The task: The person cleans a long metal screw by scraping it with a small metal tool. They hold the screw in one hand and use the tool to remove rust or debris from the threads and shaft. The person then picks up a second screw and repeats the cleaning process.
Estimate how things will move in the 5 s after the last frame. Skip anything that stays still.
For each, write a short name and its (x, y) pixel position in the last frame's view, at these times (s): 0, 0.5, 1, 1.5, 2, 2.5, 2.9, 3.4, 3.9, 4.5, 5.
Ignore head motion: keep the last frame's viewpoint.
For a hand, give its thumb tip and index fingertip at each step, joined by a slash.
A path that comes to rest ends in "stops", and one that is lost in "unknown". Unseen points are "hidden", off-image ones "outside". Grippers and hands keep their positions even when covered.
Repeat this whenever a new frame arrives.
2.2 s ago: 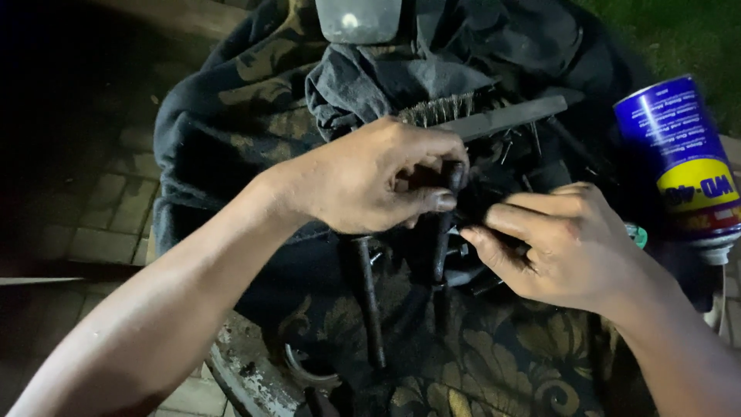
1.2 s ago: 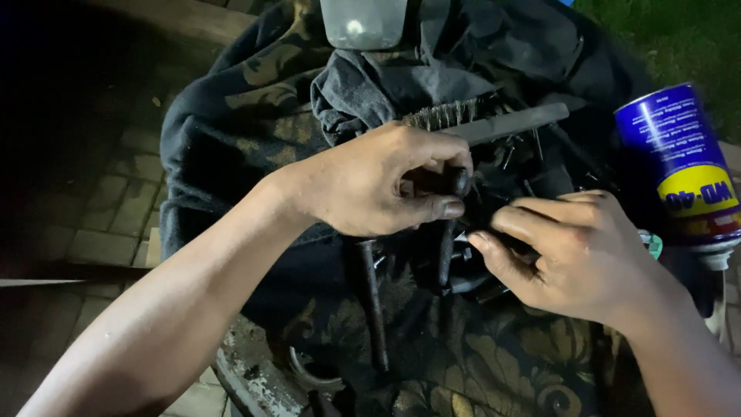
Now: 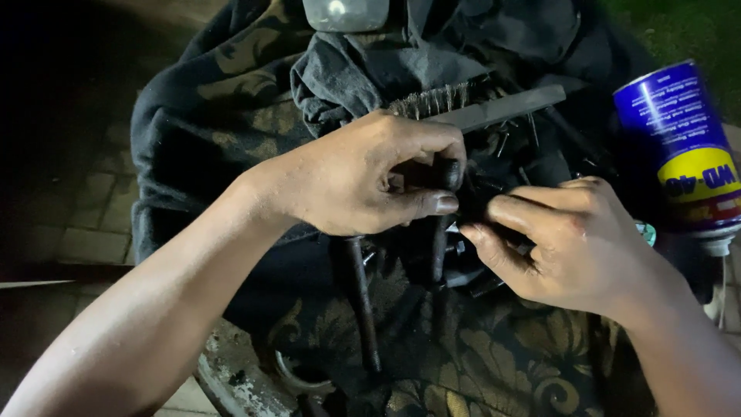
long dark metal bolt: (441, 232) (442, 230) (440, 230) (436, 228) (437, 228) (438, 229) (438, 229) (438, 231) (436, 231) (440, 227) (426, 263)
utility knife with green-tipped handle: (523, 239) (521, 239) (530, 234) (522, 238) (521, 238) (490, 275) (530, 235) (525, 239) (520, 244) (543, 230) (519, 242)
left hand: (457, 208)/(442, 197) (456, 204)/(434, 193) (456, 207)/(434, 199) (457, 209)/(439, 202) (459, 207)/(432, 199) (470, 197)/(441, 185) (453, 206)/(445, 197) (451, 207)/(472, 199) (455, 206)/(454, 196) (448, 200)/(479, 182) (433, 230)/(419, 250)
right hand: (470, 230)/(501, 236) (469, 226)/(502, 237) (475, 224)/(504, 233) (465, 228)/(503, 242) (463, 227)/(499, 241) (414, 282)/(429, 292) (473, 224)/(501, 235) (462, 230)/(487, 231) (459, 233)/(487, 234) (488, 223)/(502, 219) (468, 247)/(489, 241)

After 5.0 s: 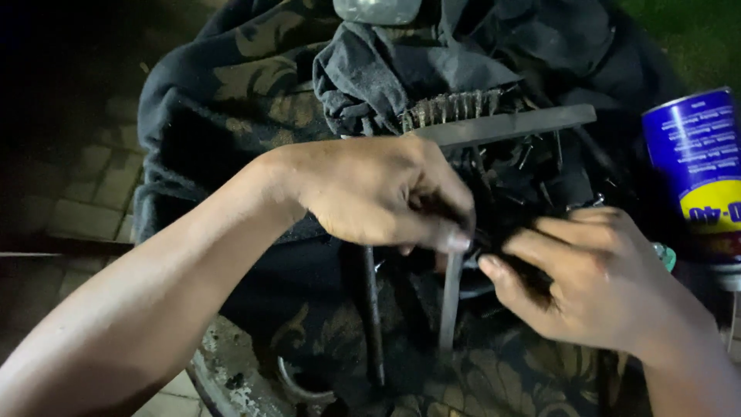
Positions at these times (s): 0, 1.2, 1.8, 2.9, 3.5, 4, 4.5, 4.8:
long dark metal bolt: (453, 284) (430, 278) (433, 274) (431, 289) (426, 286) (424, 282) (431, 286) (432, 286)
utility knife with green-tipped handle: (542, 264) (523, 294) (519, 294) (517, 303) (510, 289) (506, 294) (512, 295) (514, 297)
left hand: (465, 251)/(444, 268) (447, 251)/(421, 281) (455, 247)/(415, 279) (439, 253)/(428, 281) (437, 255)/(429, 280) (435, 250)/(426, 276) (444, 257)/(437, 273) (444, 255)/(436, 277)
right hand: (487, 264)/(508, 259) (478, 296)/(486, 275) (475, 293)/(488, 280) (462, 302)/(475, 298) (465, 287)/(477, 278) (458, 295)/(464, 280) (466, 296)/(467, 280) (465, 294)/(469, 278)

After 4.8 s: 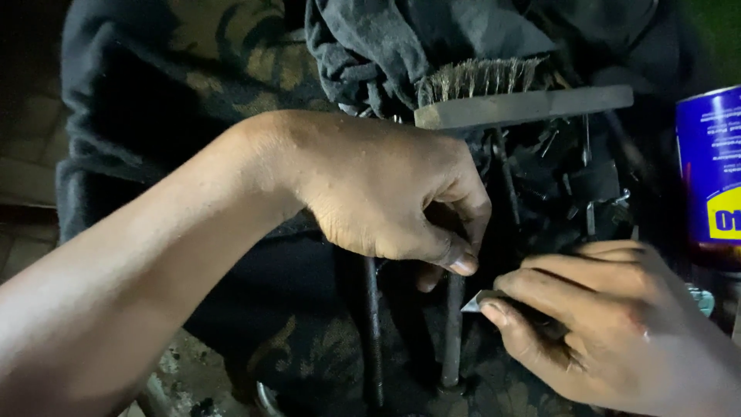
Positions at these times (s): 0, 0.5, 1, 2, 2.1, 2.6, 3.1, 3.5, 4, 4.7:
utility knife with green-tipped handle: (544, 315) (546, 315) (540, 312) (537, 331) (534, 337) (537, 363) (548, 362) (550, 358) (548, 353) (563, 297)
left hand: (474, 270)/(459, 293) (471, 266)/(452, 291) (462, 260)/(442, 285) (478, 272)/(436, 283) (475, 272)/(423, 279) (471, 266)/(426, 278) (474, 272)/(410, 269) (472, 271)/(412, 270) (474, 268)/(410, 276) (471, 273)/(430, 285)
right hand: (485, 308)/(488, 288) (486, 304)/(493, 291) (485, 305)/(484, 287) (470, 344)/(495, 349) (469, 350)/(480, 346) (471, 370)/(495, 379) (490, 363)/(514, 358) (493, 361)/(511, 354) (490, 355)/(506, 344) (499, 313)/(501, 290)

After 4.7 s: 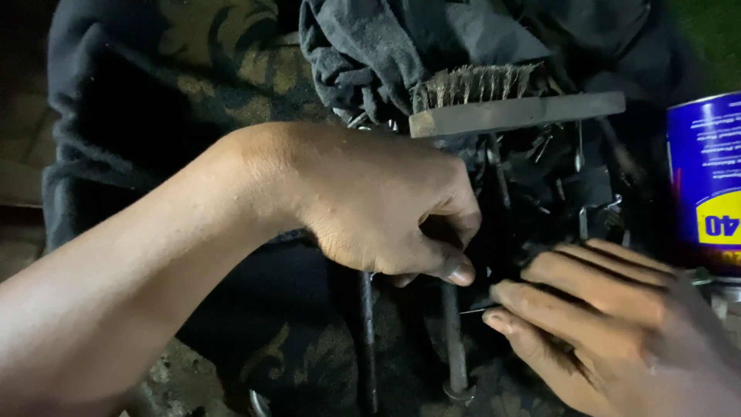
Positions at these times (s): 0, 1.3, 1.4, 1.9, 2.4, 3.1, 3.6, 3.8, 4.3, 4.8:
long dark metal bolt: (452, 313) (445, 345) (446, 329) (448, 350) (448, 342) (449, 343) (450, 345) (450, 343) (425, 379) outside
utility knife with green-tipped handle: (556, 303) (558, 326) (562, 355) (559, 332) (571, 323) (600, 355) (570, 330) (562, 326) (576, 353) outside
left hand: (466, 281)/(424, 293) (457, 295)/(419, 292) (458, 287)/(425, 280) (461, 304)/(426, 297) (460, 295)/(418, 290) (466, 302)/(415, 294) (460, 299)/(425, 296) (452, 319)/(448, 303) (417, 387)/(417, 322) outside
right hand: (493, 319)/(495, 296) (463, 333)/(483, 330) (436, 394)/(458, 396) (464, 336)/(489, 331) (463, 323)/(498, 321) (444, 378)/(505, 318) (500, 327)/(495, 297) (493, 326)/(489, 305) (500, 359)/(464, 320) outside

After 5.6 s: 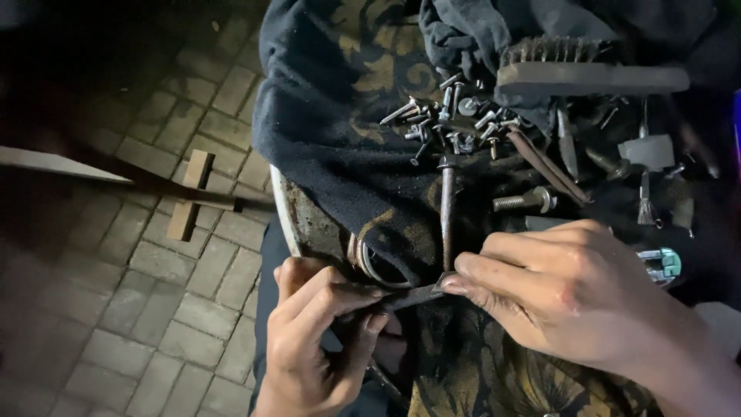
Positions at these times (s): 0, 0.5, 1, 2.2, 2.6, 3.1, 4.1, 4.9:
utility knife with green-tipped handle: (538, 280) (532, 276) (526, 270) (553, 266) (543, 272) stops
left hand: (376, 312)/(376, 304) (377, 308)/(375, 301) (379, 312)/(379, 301) (379, 304)/(386, 297) stops
right hand: (449, 284)/(463, 276) (443, 288)/(448, 273) (435, 297)/(438, 281) (457, 292)/(461, 280) (443, 297)/(449, 272) (441, 294)/(451, 276) (434, 289)/(454, 275) (442, 300)/(455, 280)

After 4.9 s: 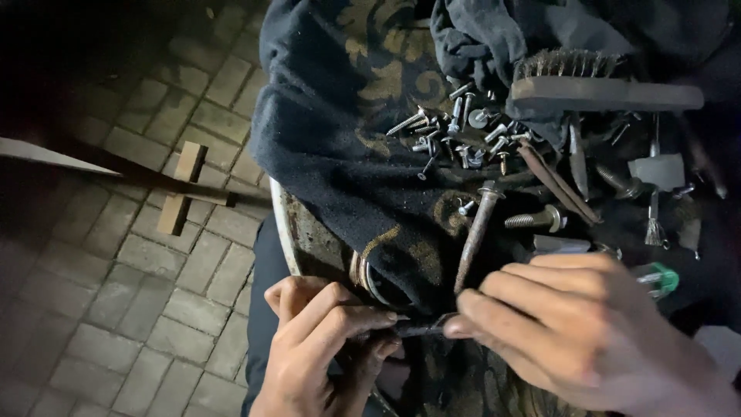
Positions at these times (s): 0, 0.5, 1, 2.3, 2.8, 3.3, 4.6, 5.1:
long dark metal bolt: (417, 329) (387, 357) (364, 378) outside outside outside outside outside
utility knife with green-tipped handle: (550, 303) (533, 285) (476, 315) (428, 346) (430, 347) (440, 352) (439, 350) (447, 341)
left hand: (386, 333)/(391, 323) (364, 349)/(372, 335) (322, 355)/(344, 342) (297, 367)/(305, 359) (304, 362)/(310, 360) (300, 374)/(310, 367) (305, 364)/(317, 362) (310, 362)/(316, 363)
right hand: (448, 328)/(462, 306) (476, 306)/(465, 302) (397, 349)/(419, 333) (350, 351)/(408, 365) (351, 373)/(412, 376) (389, 366)/(391, 329) (375, 390)/(397, 376) (382, 386)/(408, 373)

